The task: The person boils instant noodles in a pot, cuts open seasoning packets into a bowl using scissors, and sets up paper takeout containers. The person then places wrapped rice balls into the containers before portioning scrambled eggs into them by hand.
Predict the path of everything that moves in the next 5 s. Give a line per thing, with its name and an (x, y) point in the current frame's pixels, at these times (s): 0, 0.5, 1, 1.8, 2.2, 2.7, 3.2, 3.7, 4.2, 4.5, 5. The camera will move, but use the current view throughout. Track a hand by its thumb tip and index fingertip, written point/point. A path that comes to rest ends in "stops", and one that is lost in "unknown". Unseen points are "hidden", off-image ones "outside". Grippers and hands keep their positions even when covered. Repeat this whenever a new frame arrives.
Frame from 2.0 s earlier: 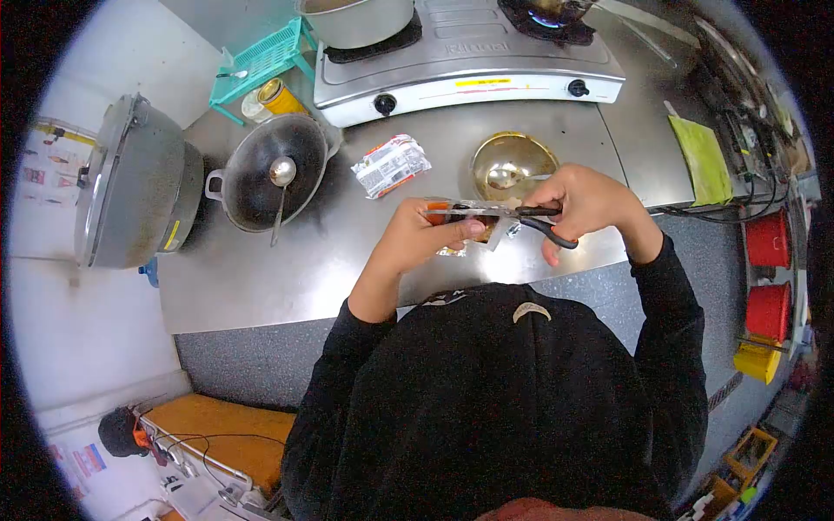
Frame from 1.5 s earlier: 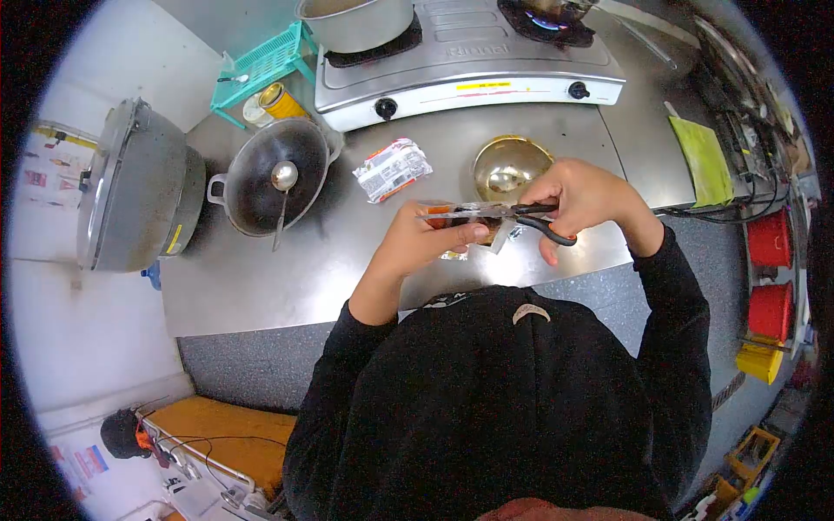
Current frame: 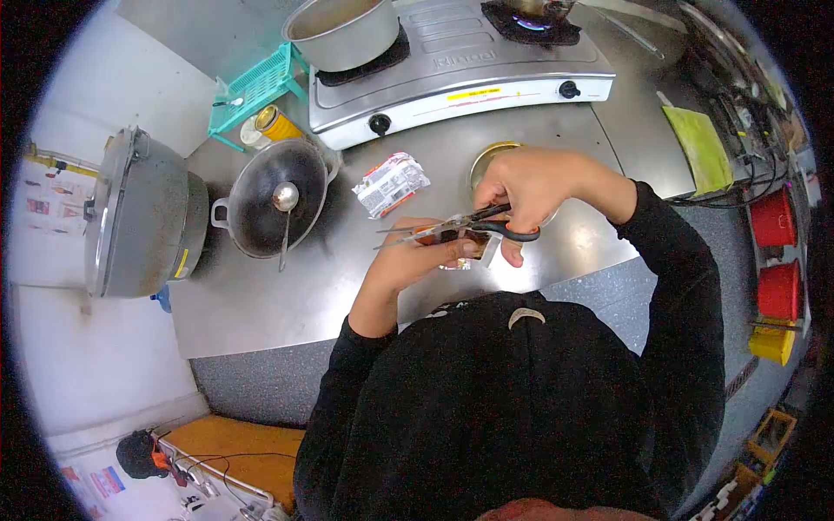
black and orange scissors: (463, 224) (452, 226) (443, 225) (472, 258) (475, 251) stops
clear sauce sachet: (463, 242) (444, 238) (435, 238) (457, 196) (519, 180) (511, 201) stops
left hand: (470, 248)/(470, 240) (461, 246)/(461, 238) (454, 248)/(456, 238) (478, 194)/(469, 174) (526, 191)/(483, 144) (505, 198)/(511, 189) (513, 192)/(519, 190) (509, 192)/(517, 190) (509, 191)/(518, 187) (505, 189)/(509, 181) (415, 174)/(394, 163)
right hand: (518, 262)/(511, 229) (495, 259)/(493, 233) (478, 255)/(480, 230) (474, 224)/(465, 221) (534, 187)/(528, 178) (516, 196)/(515, 185) (520, 205)/(521, 197) (515, 200)/(517, 193) (522, 210)/(516, 195) (522, 211)/(517, 197) (523, 202)/(516, 192)

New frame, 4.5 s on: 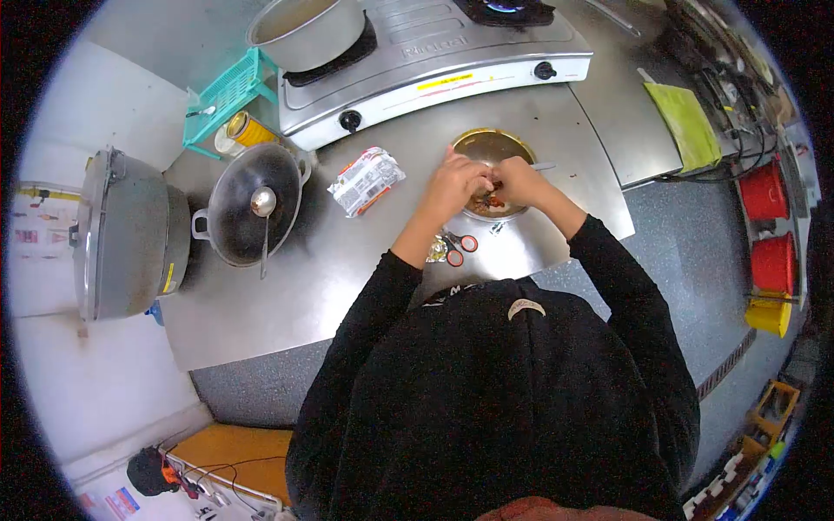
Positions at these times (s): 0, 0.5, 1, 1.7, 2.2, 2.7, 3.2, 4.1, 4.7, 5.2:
clear sauce sachet: (494, 181) (493, 184) (496, 187) (437, 178) (366, 202) (359, 212) (361, 210) hidden hidden hidden
instant noodle wrapper: (365, 181) (351, 188) (390, 180) (421, 180) (363, 197) (358, 209) (362, 209) (398, 211) (410, 210) (474, 214)
silver foil seasoning packet: (437, 249) (437, 249) (437, 249) (437, 249) (437, 249) (437, 249) (406, 242) (401, 216) (410, 217) hidden
left hand: (480, 178)/(483, 169) (389, 169)/(367, 159) (380, 177)/(386, 170) (419, 196)/(420, 163) (363, 214)/(349, 185) (356, 224)/(341, 196) (358, 226)/(345, 194) (389, 229)/(378, 195) (399, 229)/(392, 194) (468, 246)/(469, 201)
right hand: (500, 198)/(495, 185) (501, 189)/(493, 180) (501, 189)/(491, 181) (446, 172)/(451, 164) (425, 221)/(419, 212) (439, 237)/(439, 227) (422, 251)/(422, 248) (489, 237)/(484, 228) (501, 234)/(503, 234) (499, 239)/(498, 206)

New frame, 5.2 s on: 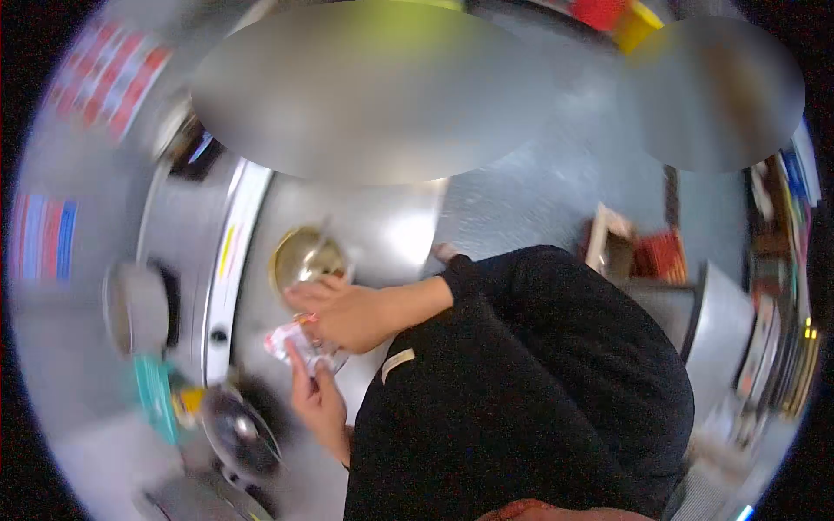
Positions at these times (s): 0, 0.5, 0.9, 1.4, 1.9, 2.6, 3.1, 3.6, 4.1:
instant noodle wrapper: (302, 344) (568, 191) (639, 228) hidden hidden hidden hidden hidden hidden
wire skimmer strainer: hidden hidden hidden (214, 42) (155, 102) (130, 114) hidden (663, 99) (659, 224)
left hand: (322, 365)/(291, 341) (553, 208)/(539, 170) (565, 171)/(555, 155) (523, 181)/(500, 164) (350, 301)/(327, 291) (306, 290)/(289, 276) (371, 172)/(364, 148) (555, 106)/(560, 96) (520, 111)/(522, 95)
right hand: (335, 335)/(311, 317) (573, 216)/(574, 196) (640, 236)/(641, 228) (485, 97)/(474, 82) (211, 88)/(224, 87) (213, 75)/(231, 73) outside (675, 197)/(669, 199) (635, 261)/(636, 264)

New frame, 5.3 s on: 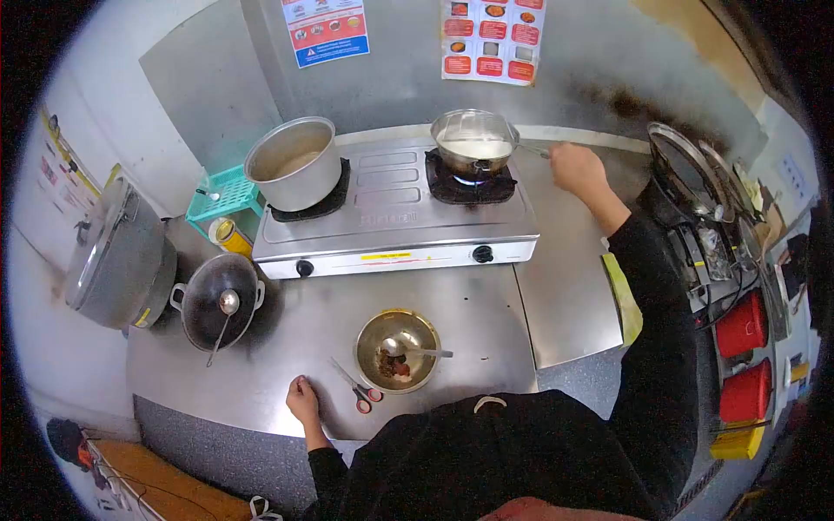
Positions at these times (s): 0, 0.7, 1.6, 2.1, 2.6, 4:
wire skimmer strainer: (476, 134) (476, 134) (481, 115) (475, 137) (475, 139) hidden
left hand: (301, 378)/(300, 377) (301, 378)/(300, 378) (302, 378)/(299, 378) (302, 377)/(300, 377) (302, 377)/(300, 377) (641, 483)/(646, 472)
right hand: (560, 161)/(562, 159) (555, 154)/(556, 169) (554, 169)/(558, 176) (541, 169)/(544, 186) (583, 150)/(563, 164) outside

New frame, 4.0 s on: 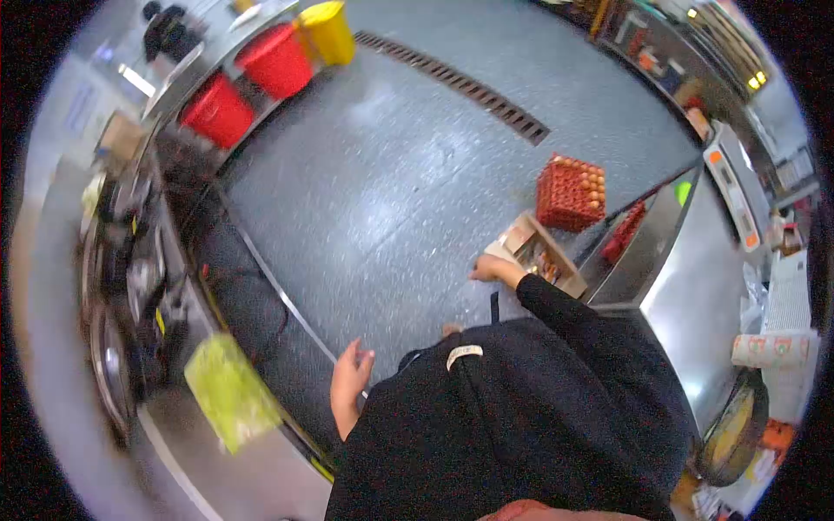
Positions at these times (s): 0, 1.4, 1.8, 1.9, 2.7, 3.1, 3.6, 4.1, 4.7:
left hand: (371, 354)/(357, 340) outside outside outside (662, 8)/(661, 7) (679, 12)/(678, 10) (650, 31)/(648, 32) (636, 28)/(634, 30) (630, 21)/(630, 24)
right hand: (469, 278)/(477, 273) (625, 65)/(625, 69) (633, 104)/(633, 108) (641, 105)/(641, 109) (692, 29)/(692, 29) (705, 8)/(705, 7) (672, 11)/(672, 12) (641, 22)/(640, 23) (632, 23)/(632, 25)

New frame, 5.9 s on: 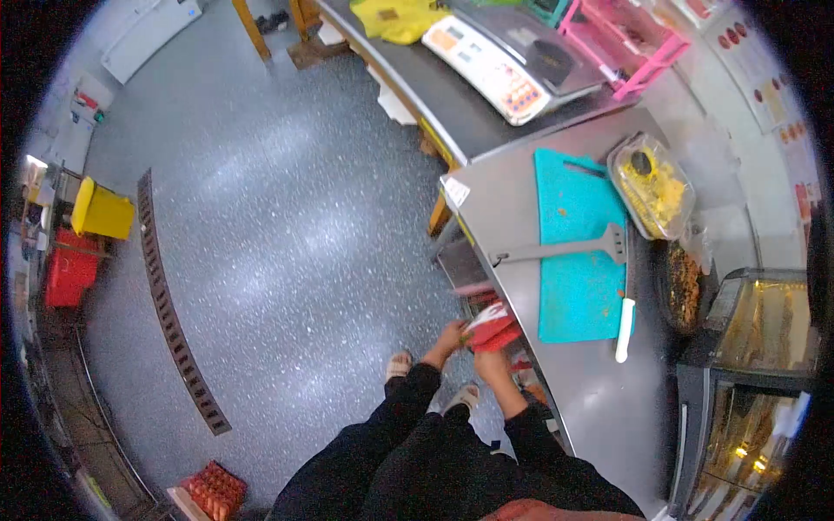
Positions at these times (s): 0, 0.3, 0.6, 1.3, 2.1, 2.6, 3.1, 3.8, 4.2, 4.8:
red paper takeout box: (491, 328) (495, 346) (476, 351) (643, 463) (657, 485) (663, 466) stops
green paper takeout box: hidden hidden hidden (584, 501) (662, 403) (675, 389) stops
white wrapped rice ball: outside outside outside outside outside outside outside outside outside (431, 96)
left hand: (473, 331)/(469, 322) (436, 384)/(438, 361) (441, 390)/(438, 364) (592, 446)/(623, 425) (674, 377)/(662, 377) (671, 262)/(670, 250) outside/(333, 2) outside outside outside
right hand: (477, 344)/(478, 333) (475, 364)/(479, 353) (447, 409)/(449, 398) (598, 482)/(620, 460) (669, 451)/(664, 455) (723, 339)/(726, 317) outside outside outside (432, 97)/(448, 110)

